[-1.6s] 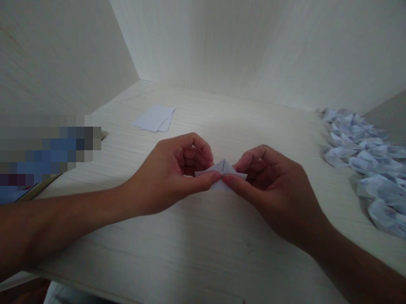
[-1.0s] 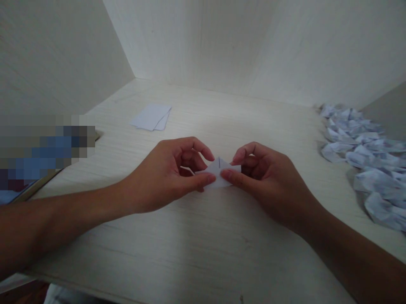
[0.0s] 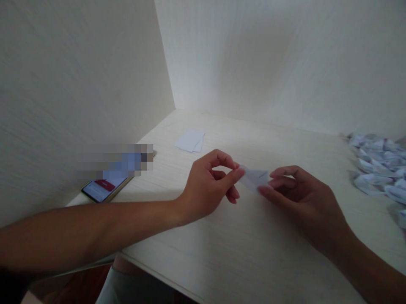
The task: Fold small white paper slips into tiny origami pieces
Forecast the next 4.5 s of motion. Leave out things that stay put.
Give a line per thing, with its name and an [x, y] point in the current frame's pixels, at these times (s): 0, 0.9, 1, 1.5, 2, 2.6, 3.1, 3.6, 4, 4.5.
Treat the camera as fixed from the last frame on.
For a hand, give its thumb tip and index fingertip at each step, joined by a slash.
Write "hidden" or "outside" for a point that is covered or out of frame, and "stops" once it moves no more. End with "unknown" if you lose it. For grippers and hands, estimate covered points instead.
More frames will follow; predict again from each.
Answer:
small folded white paper piece: [254, 178] [256, 189] [256, 190] [256, 188] [261, 180] [259, 178] [257, 179] [264, 175] [267, 177] [263, 180]
left hand: [255, 172]/[234, 168] [258, 190]/[251, 179] [258, 189]/[250, 180] [261, 184]/[247, 187] [255, 182]/[248, 195] [251, 179]/[248, 188] [248, 177]/[248, 179] [252, 179]/[257, 174] [251, 179]/[257, 178] [252, 184]/[257, 178]
right hand: [256, 190]/[270, 180] [253, 194]/[257, 203] [253, 194]/[257, 204] [256, 193]/[261, 202] [273, 180]/[279, 179] [268, 179]/[272, 178] [268, 180]/[268, 185] [277, 177]/[273, 181] [284, 181]/[279, 179] [276, 179]/[274, 169]

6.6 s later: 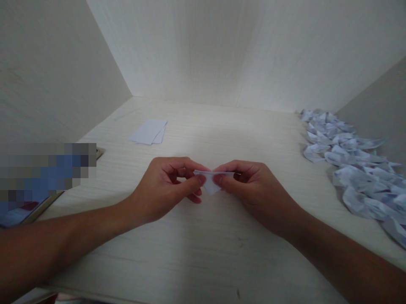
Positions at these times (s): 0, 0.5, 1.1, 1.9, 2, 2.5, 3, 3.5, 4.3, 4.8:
small folded white paper piece: [210, 181] [210, 176] [211, 173] [210, 178] [210, 179] [211, 179] [209, 178] [208, 176] [219, 176] [217, 172]
left hand: [209, 180]/[211, 176] [204, 175]/[208, 165] [204, 176]/[213, 166] [211, 174]/[208, 172] [212, 177]/[209, 172] [213, 178]/[207, 170] [214, 175]/[207, 169] [212, 171]/[204, 162] [205, 176]/[215, 172] [208, 165]/[205, 169]
right hand: [211, 175]/[207, 175] [216, 175]/[214, 169] [214, 169]/[217, 167] [210, 175]/[214, 174] [210, 175]/[212, 174] [209, 175]/[210, 180] [211, 174]/[212, 180] [215, 171]/[215, 178] [223, 170]/[231, 177] [225, 174]/[217, 171]

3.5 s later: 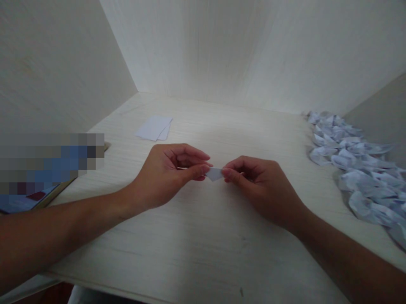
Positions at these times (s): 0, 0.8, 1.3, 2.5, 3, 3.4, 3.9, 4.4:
small folded white paper piece: [214, 174] [226, 174] [224, 170] [216, 166] [217, 169] [218, 173] [219, 175] [216, 176]
left hand: [219, 170]/[210, 160] [211, 174]/[221, 170] [216, 163]/[212, 167] [214, 167]/[204, 157] [217, 172]/[209, 162] [219, 175]/[215, 154] [214, 178]/[217, 165] [212, 182]/[222, 170]
right hand: [221, 170]/[220, 177] [230, 168]/[237, 176] [232, 173]/[223, 170] [218, 176]/[221, 169] [219, 177]/[220, 162] [219, 180]/[223, 176] [220, 177]/[227, 189] [215, 183]/[220, 193]

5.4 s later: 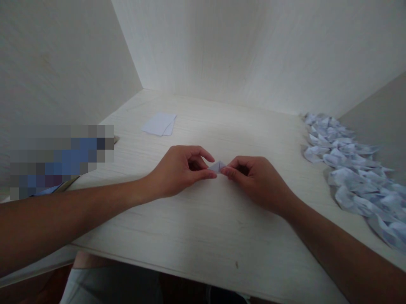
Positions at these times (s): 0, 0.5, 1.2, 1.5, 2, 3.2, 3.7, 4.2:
small folded white paper piece: [218, 167] [221, 157] [219, 158] [218, 160] [215, 159] [266, 288] hidden hidden
left hand: [220, 175]/[214, 164] [219, 166]/[217, 152] [219, 163]/[219, 148] [217, 164]/[218, 151] [214, 162]/[213, 152] unknown
right hand: [218, 167]/[228, 181] [221, 159]/[229, 174] [218, 162]/[221, 177] [215, 167]/[220, 186] [213, 168]/[216, 165] [280, 295]/[273, 241] unknown

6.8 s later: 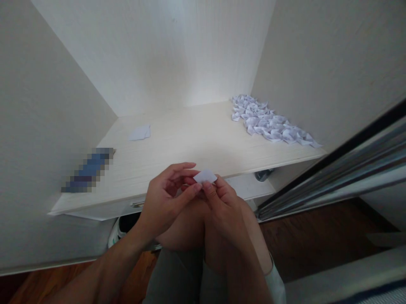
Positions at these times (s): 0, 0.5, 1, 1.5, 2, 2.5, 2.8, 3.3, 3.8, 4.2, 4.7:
small folded white paper piece: [205, 177] [202, 176] [210, 173] [207, 165] [206, 166] [204, 167] [210, 167] [205, 166] [202, 171] stops
left hand: [202, 186]/[197, 170] [202, 176]/[202, 183] [212, 175]/[208, 180] [206, 167]/[205, 175] [205, 163]/[204, 169] [204, 165]/[204, 166] [204, 176]/[207, 169] [202, 174]/[203, 168] [204, 167]/[202, 169] [203, 168]/[203, 172] [202, 171]/[201, 175]
right hand: [201, 180]/[194, 177] [198, 182]/[197, 187] [205, 175]/[202, 183] [204, 166]/[204, 177] [202, 165]/[203, 178] [198, 166]/[201, 178] [206, 166]/[210, 173] [203, 174]/[207, 166] [200, 177]/[202, 175] [202, 175]/[210, 166] [203, 178]/[209, 164]

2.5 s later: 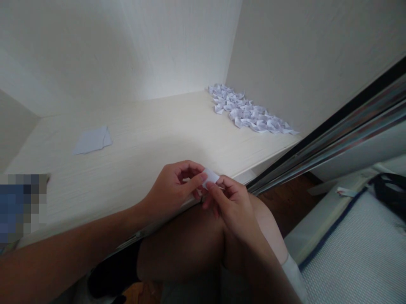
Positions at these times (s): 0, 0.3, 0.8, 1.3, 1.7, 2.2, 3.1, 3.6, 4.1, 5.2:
small folded white paper piece: [210, 177] [218, 176] [213, 177] [208, 183] [211, 183] [212, 188] [199, 193] [214, 177] [215, 177] [216, 180]
left hand: [211, 176]/[208, 176] [214, 190]/[216, 181] [211, 188]/[211, 181] [210, 179]/[208, 181] [210, 180]/[210, 184] [212, 185]/[212, 191] [213, 191]/[207, 200] [214, 184]/[208, 193] [215, 187]/[209, 194] [213, 187]/[205, 168]
right hand: [204, 180]/[207, 192] [214, 178]/[217, 183] [212, 189]/[215, 177] [206, 192]/[210, 189] [208, 187]/[216, 174] [210, 192]/[218, 175] [200, 198]/[204, 181] [216, 180]/[224, 173] [218, 180]/[228, 181] [217, 180]/[220, 184]

